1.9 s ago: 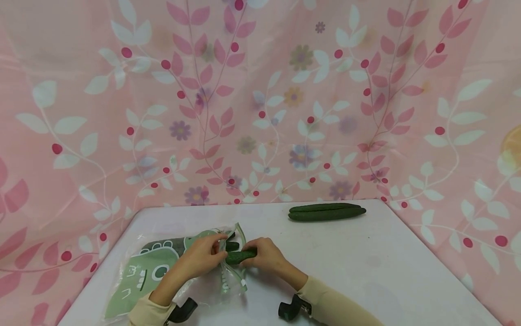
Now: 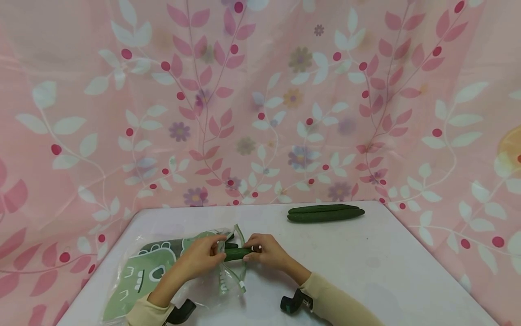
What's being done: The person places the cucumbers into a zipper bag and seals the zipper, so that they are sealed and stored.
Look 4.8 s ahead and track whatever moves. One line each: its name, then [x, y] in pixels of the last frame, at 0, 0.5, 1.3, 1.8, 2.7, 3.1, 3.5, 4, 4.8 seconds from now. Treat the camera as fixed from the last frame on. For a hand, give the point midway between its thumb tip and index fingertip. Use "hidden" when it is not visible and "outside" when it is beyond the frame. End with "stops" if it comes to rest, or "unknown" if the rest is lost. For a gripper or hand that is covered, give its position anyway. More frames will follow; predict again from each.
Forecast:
green cucumber: [325, 216] [325, 216] [325, 216] [325, 216] [325, 216] [325, 216] [325, 216] [325, 218] [329, 227]
right hand: [240, 256] [235, 256] [221, 259] [232, 263] [253, 238] [307, 216] [340, 213] [349, 219] [352, 234]

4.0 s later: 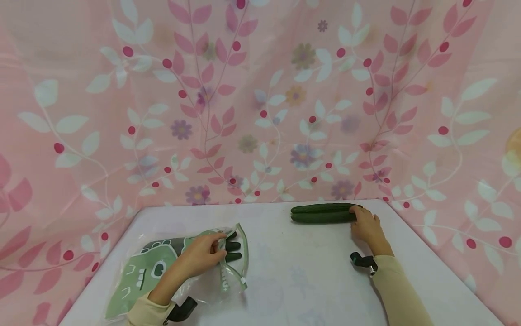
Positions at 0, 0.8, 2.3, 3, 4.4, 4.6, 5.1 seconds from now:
green cucumber: [328, 217] [332, 226] [323, 212] [308, 216] [285, 234] [281, 236] [270, 240]
right hand: [352, 218] [355, 233] [348, 219] [333, 221] [308, 236] [306, 237] [296, 242]

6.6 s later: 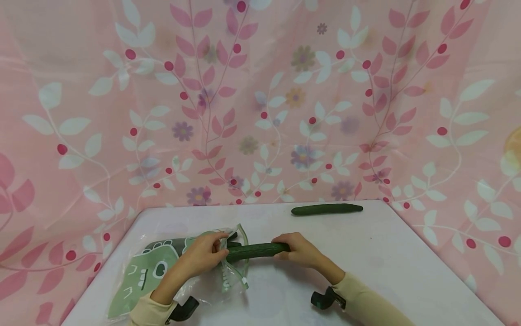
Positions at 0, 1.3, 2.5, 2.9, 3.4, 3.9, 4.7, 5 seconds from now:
green cucumber: [244, 253] [233, 260] [237, 264] [236, 264] [232, 265] stops
right hand: [270, 254] [251, 262] [258, 265] [260, 263] [248, 264] [236, 264] [227, 265] [232, 264]

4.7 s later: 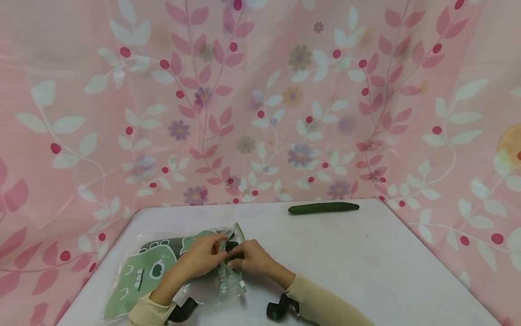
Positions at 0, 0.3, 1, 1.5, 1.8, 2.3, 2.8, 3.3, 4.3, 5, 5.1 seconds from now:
green cucumber: [324, 207] [324, 207] [324, 207] [324, 207] [323, 207] [325, 210] [329, 218] [328, 219] [319, 218] [299, 223] [297, 225]
right hand: [224, 264] [229, 264] [276, 229] [314, 211] [332, 205] [343, 210] [347, 218] [347, 223] [340, 228] [321, 231] [318, 231]

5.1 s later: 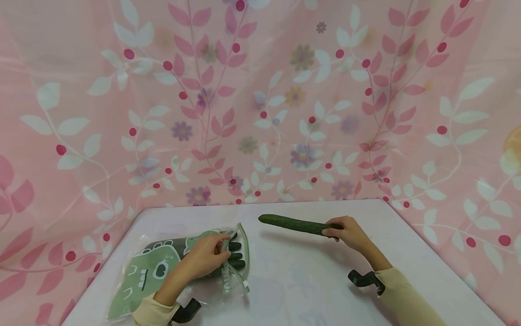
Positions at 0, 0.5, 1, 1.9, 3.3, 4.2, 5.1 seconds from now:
green cucumber: [300, 225] [292, 232] [277, 245] [265, 260] [240, 270] [233, 275] [237, 273]
right hand: [322, 232] [314, 237] [303, 247] [287, 260] [257, 270] [245, 273] [259, 268]

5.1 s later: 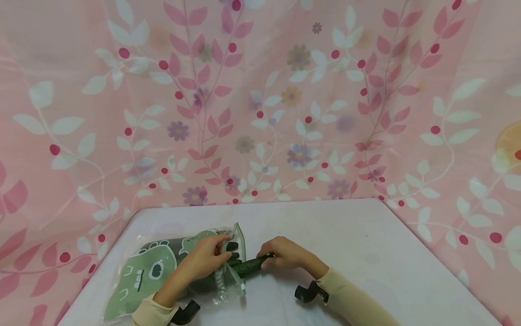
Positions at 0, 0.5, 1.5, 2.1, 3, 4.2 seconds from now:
green cucumber: [234, 273] [224, 276] [215, 281] [205, 284] hidden hidden
left hand: [230, 247] [230, 247] [230, 246] [231, 247] [238, 267] [239, 269]
right hand: [256, 267] [240, 268] [229, 274] [243, 239] [238, 233] [238, 246]

